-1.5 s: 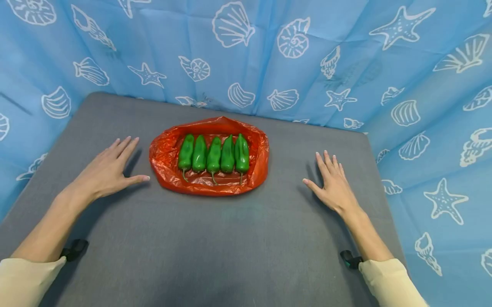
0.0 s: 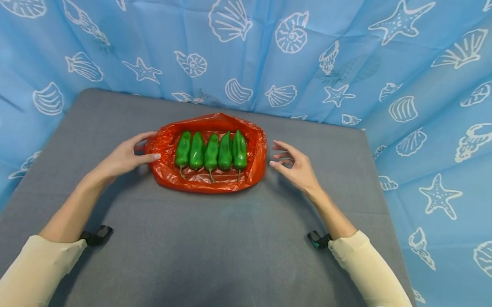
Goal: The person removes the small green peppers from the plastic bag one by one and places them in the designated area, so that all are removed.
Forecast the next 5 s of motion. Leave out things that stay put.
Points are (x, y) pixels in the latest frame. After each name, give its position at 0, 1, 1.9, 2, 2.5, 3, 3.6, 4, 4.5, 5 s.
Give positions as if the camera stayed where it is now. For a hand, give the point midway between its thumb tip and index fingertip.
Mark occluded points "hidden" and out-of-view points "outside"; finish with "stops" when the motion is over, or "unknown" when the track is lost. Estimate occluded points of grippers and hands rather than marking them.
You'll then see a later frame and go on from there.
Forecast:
small green pepper: (240, 151) (240, 151) (240, 152) (239, 152) (240, 151) (240, 151) (243, 145) (248, 142) (262, 137) (274, 135)
right hand: (278, 153) (255, 150) (245, 152) (244, 153) (241, 155) (242, 155) (245, 151) (251, 148) (266, 143) (278, 142)

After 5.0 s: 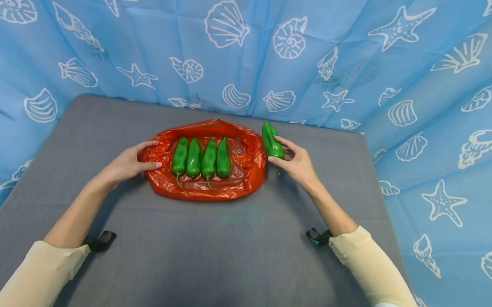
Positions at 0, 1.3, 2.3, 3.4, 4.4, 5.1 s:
small green pepper: (272, 142) (281, 138) stops
right hand: (277, 148) (285, 141) (286, 142) (290, 141) (267, 143) (252, 147)

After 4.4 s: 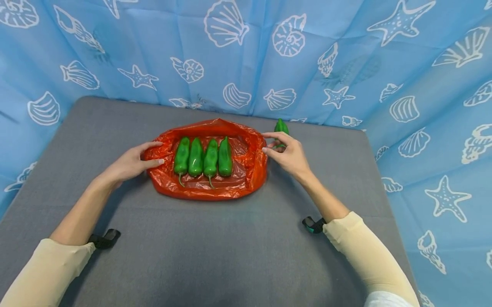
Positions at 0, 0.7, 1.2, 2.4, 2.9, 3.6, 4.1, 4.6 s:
right hand: (268, 142) (254, 146) (244, 152) (230, 154) (226, 157) (225, 161) stops

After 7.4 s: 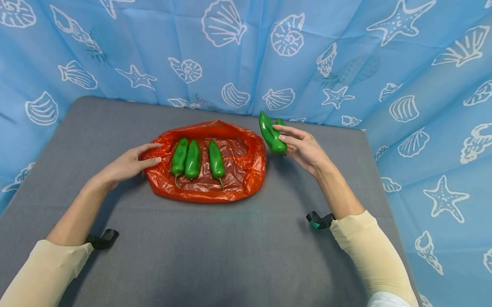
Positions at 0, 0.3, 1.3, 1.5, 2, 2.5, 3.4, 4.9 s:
small green pepper: (272, 136) (280, 133) (298, 130) (300, 130) (303, 134) (299, 136) (293, 137) (293, 138)
right hand: (281, 131) (290, 127) (305, 129) (307, 131) (309, 137) (305, 138) (299, 140) (306, 140)

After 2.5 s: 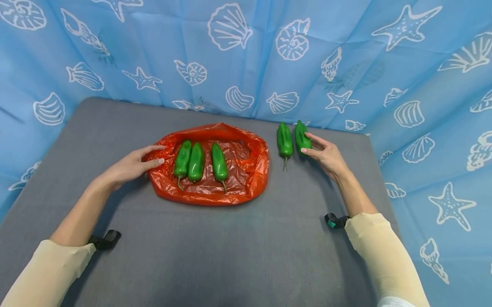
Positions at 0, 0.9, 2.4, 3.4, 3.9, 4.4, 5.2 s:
right hand: (308, 141) (302, 144) (309, 143) (286, 148) (272, 151) (259, 153) (242, 157)

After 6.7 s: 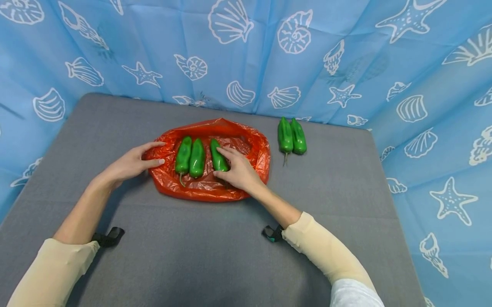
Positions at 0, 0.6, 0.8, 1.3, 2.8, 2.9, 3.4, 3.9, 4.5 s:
small green pepper: (218, 157) (218, 156) (219, 157) (220, 155) (232, 152) (234, 151) (245, 148) (255, 147) (272, 142)
right hand: (220, 160) (219, 159) (221, 158) (225, 158) (239, 153) (241, 152) (252, 150) (263, 150) (280, 144)

